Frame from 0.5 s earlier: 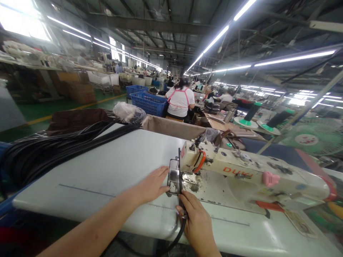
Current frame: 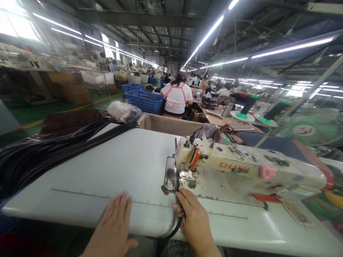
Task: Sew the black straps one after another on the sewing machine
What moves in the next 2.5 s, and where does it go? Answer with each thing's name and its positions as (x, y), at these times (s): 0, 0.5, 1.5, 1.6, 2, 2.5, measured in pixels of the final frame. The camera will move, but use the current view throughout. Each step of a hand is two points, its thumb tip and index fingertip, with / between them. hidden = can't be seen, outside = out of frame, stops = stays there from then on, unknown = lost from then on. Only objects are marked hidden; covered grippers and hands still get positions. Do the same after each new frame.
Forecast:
black strap: (180, 221) (179, 216) (179, 211) (178, 214) (171, 220) (178, 236)
small thread snips: (182, 212) (183, 214) (240, 153) (246, 156) outside outside
left hand: (133, 236)/(132, 202) (166, 206)/(177, 195) (170, 193)/(181, 190) (169, 194)/(181, 191) (169, 196)/(177, 192) (171, 199)/(178, 192)
right hand: (177, 203)/(175, 193) (177, 204)/(175, 195) (235, 148)/(237, 146) (242, 153)/(244, 147) outside outside

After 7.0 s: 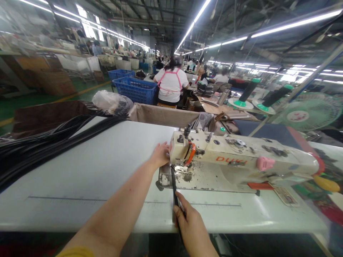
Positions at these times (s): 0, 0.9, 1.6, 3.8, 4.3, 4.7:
black strap: hidden (171, 137) (141, 148) hidden hidden hidden
black strap: (175, 191) (175, 189) (173, 177) hidden hidden (174, 173)
small thread snips: (181, 206) (183, 204) (159, 184) hidden hidden hidden
left hand: (170, 156)/(174, 150) (169, 151)/(170, 150) (150, 161)/(147, 161) outside outside unknown
right hand: (176, 205)/(174, 191) (181, 200)/(178, 188) (161, 179)/(156, 187) unknown

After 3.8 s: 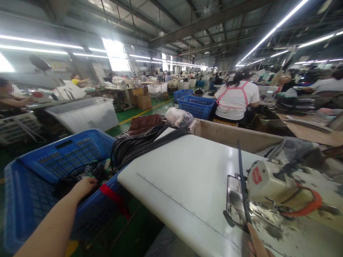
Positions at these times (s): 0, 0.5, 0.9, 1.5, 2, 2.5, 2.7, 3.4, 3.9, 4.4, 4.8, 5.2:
black strap: hidden hidden (245, 214) (247, 228) (252, 249) (247, 221) (245, 201) (243, 176) (246, 154) (245, 152) (245, 152) (238, 160)
small thread snips: hidden hidden hidden (247, 255) outside outside outside outside outside outside outside outside
left hand: (96, 181)/(98, 185) (103, 184)/(96, 194) unknown

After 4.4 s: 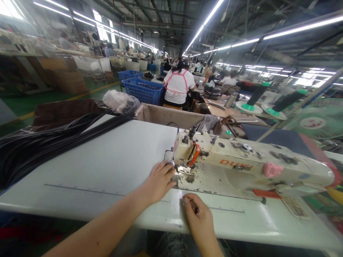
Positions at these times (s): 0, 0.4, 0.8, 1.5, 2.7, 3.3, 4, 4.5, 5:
black strap: (177, 127) (177, 127) (173, 135) (153, 141) (159, 158) (145, 180) (134, 172) (130, 183) (127, 182)
small thread snips: (193, 206) (194, 206) (194, 207) (192, 207) (195, 210) outside outside outside outside
left hand: (173, 179)/(176, 170) (176, 161)/(181, 157) (177, 159)/(182, 156) (170, 165)/(170, 164) (171, 185)/(174, 175) (171, 203)/(176, 188) (174, 198)/(173, 191) (169, 194)/(174, 189) (168, 194)/(174, 188)
right hand: (185, 197)/(183, 202) (186, 198)/(183, 202) (186, 197)/(183, 202) (186, 199)/(183, 203) (188, 202)/(184, 204) (238, 249)/(224, 248) outside outside outside

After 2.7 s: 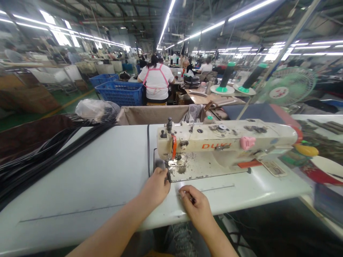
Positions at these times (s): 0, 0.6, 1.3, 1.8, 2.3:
black strap: (148, 158) (138, 184) (123, 179) (122, 191) (118, 191)
small thread snips: (190, 197) (239, 227) outside outside outside
left hand: (166, 181)/(167, 170) (168, 197)/(170, 182) (169, 192)/(169, 186) (164, 189)/(169, 183) (164, 189)/(169, 183)
right hand: (181, 192)/(179, 195) (233, 218)/(223, 221) outside outside outside

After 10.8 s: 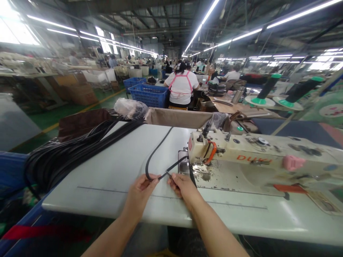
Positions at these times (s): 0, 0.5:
small thread snips: (171, 177) (192, 194)
left hand: (157, 179)/(155, 176) (148, 183)/(149, 183)
right hand: (171, 170)/(168, 182) (198, 194)/(194, 178)

